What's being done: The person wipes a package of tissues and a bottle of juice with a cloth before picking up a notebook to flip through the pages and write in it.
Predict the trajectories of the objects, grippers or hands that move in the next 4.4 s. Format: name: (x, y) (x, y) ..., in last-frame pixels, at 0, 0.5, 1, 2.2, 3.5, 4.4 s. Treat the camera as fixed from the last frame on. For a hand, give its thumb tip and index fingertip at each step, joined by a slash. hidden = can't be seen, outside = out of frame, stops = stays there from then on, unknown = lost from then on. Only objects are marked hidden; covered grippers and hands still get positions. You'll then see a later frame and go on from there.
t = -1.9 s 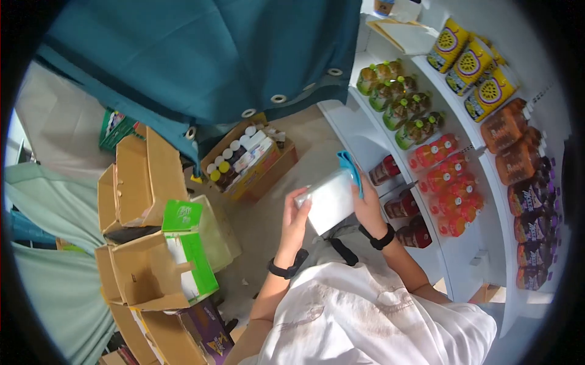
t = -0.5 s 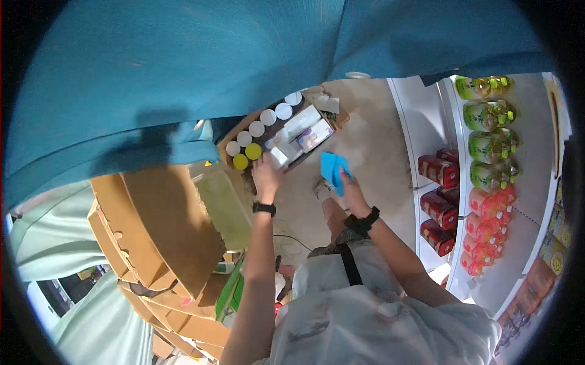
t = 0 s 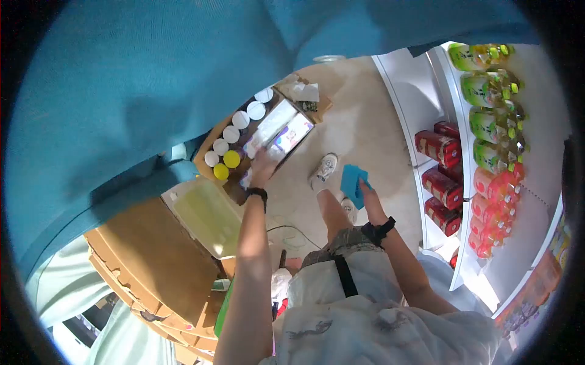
blue cleaning cloth: (354, 184) (372, 226) (410, 318) (477, 287) hidden (479, 310)
left hand: (277, 161)/(264, 146) (340, 230)/(337, 217) (395, 321)/(402, 314) outside (479, 361)/(483, 358) (470, 320)/(484, 318)
right hand: (361, 179)/(353, 184) (395, 231)/(372, 219) (406, 328)/(401, 312) (478, 292)/(476, 283) (475, 265)/(479, 263) (473, 316)/(480, 309)

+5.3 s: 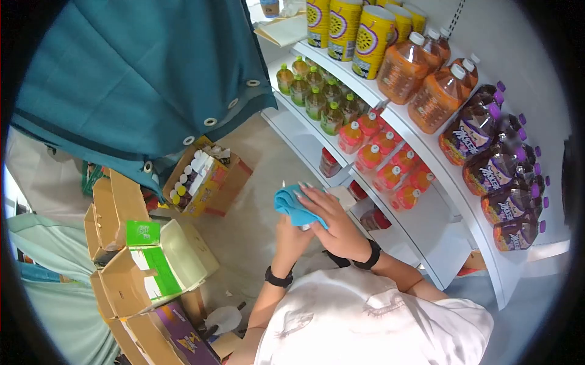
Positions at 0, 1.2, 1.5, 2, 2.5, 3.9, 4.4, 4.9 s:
blue cleaning cloth: (295, 205) (286, 166) (281, 181) (253, 216) (286, 186) (269, 187) (286, 179) (293, 188)
white tissue pack: (335, 200) (248, 183) (240, 184) (257, 187) (260, 186) (216, 193) (219, 194) (225, 198)
left hand: (320, 225)/(301, 199) (245, 198)/(220, 171) (237, 200)/(212, 178) (249, 207)/(240, 186) (254, 205)/(252, 189) (206, 200)/(201, 182) (201, 200)/(198, 184) (200, 206)/(205, 188)
right hand: (313, 217)/(303, 195) (287, 176)/(280, 169) (288, 180)/(271, 171) (259, 203)/(246, 193) (284, 192)/(270, 181) (273, 207)/(274, 198) (307, 186)/(296, 171) (317, 187)/(310, 174)

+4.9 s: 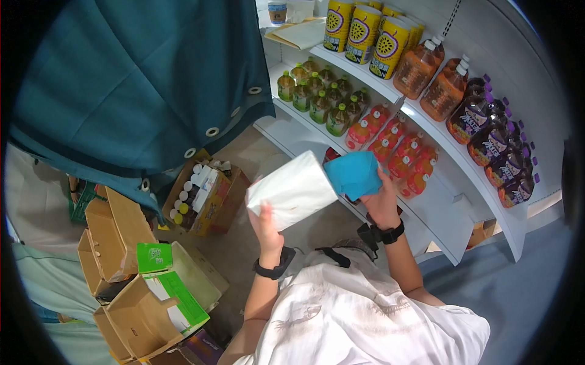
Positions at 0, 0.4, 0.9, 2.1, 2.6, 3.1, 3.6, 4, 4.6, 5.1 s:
blue cleaning cloth: (353, 174) (338, 174) (311, 173) (204, 195) (196, 181) (196, 182) (215, 180) (210, 178) (224, 181) (202, 166)
white tissue pack: (291, 192) (307, 190) (286, 193) (192, 222) (186, 191) (176, 203) (182, 209) (192, 214) (191, 224) (190, 220)
left hand: (265, 203)/(259, 186) (293, 194)/(281, 184) (255, 193)/(260, 181) (183, 229)/(191, 222) (191, 203)/(181, 189) (178, 211)/(172, 203) (178, 217)/(177, 210) (189, 220)/(187, 213) (200, 224)/(193, 217) (196, 171)/(190, 163)
right hand: (380, 168)/(365, 160) (333, 186)/(339, 161) (313, 197)/(309, 171) (201, 216)/(197, 198) (187, 184)/(193, 186) (193, 180)/(197, 184) (211, 180)/(216, 182) (206, 177)/(211, 180) (220, 179)/(225, 181) (203, 157)/(202, 166)

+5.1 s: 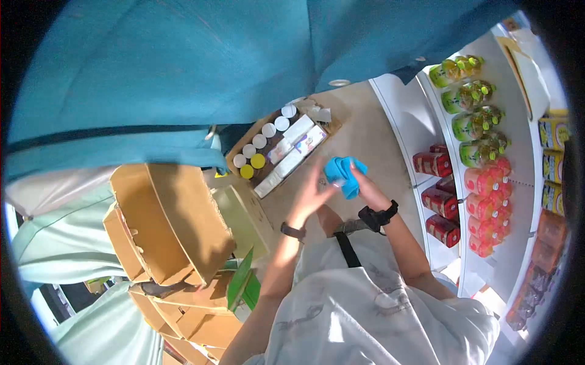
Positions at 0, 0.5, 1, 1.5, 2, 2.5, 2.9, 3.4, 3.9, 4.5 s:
blue cleaning cloth: (344, 174) (394, 269) (445, 305) (477, 283) (485, 285) (493, 277) (498, 270) (485, 276) (477, 295) (479, 296)
white tissue pack: hidden hidden hidden hidden (491, 266) (491, 266) (491, 264) (479, 276) (469, 297) (459, 302)
left hand: (335, 184)/(322, 157) (377, 267)/(379, 251) (445, 294)/(441, 293) (469, 295)/(470, 289) (467, 285)/(468, 281) (465, 282)/(466, 279) (463, 284)/(464, 280) (464, 290)/(465, 286) (466, 310)/(467, 294) (456, 316)/(457, 305)
right hand: (353, 164)/(338, 166) (408, 269)/(408, 251) (459, 303)/(451, 298) (488, 286)/(483, 281) (481, 289)/(488, 288) (490, 279)/(494, 279) (488, 271)/(496, 264) (478, 279)/(485, 274) (469, 306)/(475, 291) (475, 307)/(473, 293)

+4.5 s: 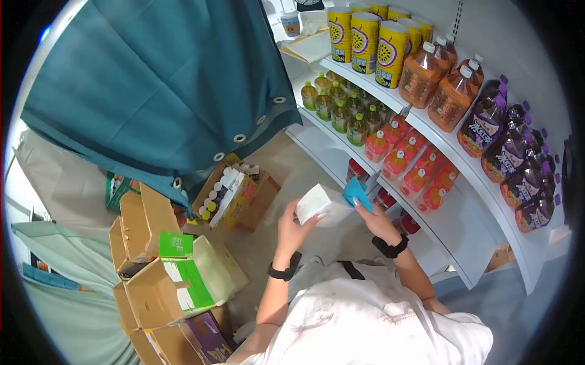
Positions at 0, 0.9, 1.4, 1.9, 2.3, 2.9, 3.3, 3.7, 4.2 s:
blue cleaning cloth: (357, 194) (328, 198) (314, 206) (333, 209) (318, 191) (332, 180) (283, 197) (328, 176) (309, 202)
white tissue pack: (323, 206) (285, 200) (278, 195) (308, 205) (295, 192) (294, 196) (313, 199) (297, 199) (294, 187)
left hand: (320, 217)/(305, 202) (265, 205)/(263, 197) (256, 204)/(257, 198) (292, 234)/(270, 189) (284, 208)/(279, 197) (297, 224)/(274, 196) (297, 220)/(266, 189) (291, 218)/(276, 194) (287, 214)/(272, 189)
right hand: (355, 204)/(352, 199) (327, 199)/(324, 195) (307, 202)/(303, 197) (328, 193)/(324, 193) (297, 217)/(308, 193) (325, 186)/(329, 175) (274, 229)/(275, 201) (341, 184)/(336, 179) (316, 187)/(295, 181)

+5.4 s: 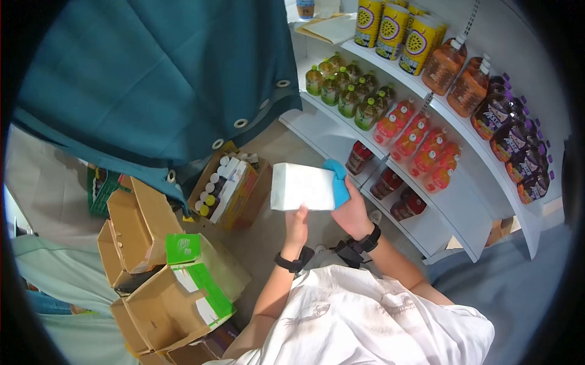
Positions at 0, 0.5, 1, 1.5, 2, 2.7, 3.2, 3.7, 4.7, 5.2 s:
blue cleaning cloth: (337, 182) (301, 189) (243, 184) (229, 178) (227, 172) (230, 176) (229, 174) (235, 177) (228, 174) (223, 173)
white tissue pack: (303, 187) (274, 204) (224, 190) (214, 181) (207, 179) (206, 181) (206, 179) (206, 181) (215, 192) (215, 183)
left hand: (306, 206)/(299, 187) (277, 222)/(268, 202) (221, 187)/(215, 190) (216, 180)/(212, 184) (211, 181)/(204, 183) (209, 181)/(203, 186) (209, 178)/(203, 183) (206, 178)/(200, 187) (215, 193)/(216, 200) (213, 191)/(210, 186)
right hand: (347, 177)/(328, 170) (290, 177)/(281, 182) (233, 171)/(228, 178) (226, 169)/(226, 177) (226, 172)/(232, 170) (230, 175)/(234, 172) (227, 171)/(229, 169) (230, 173)/(234, 169) (223, 186)/(214, 181) (226, 180)/(215, 173)

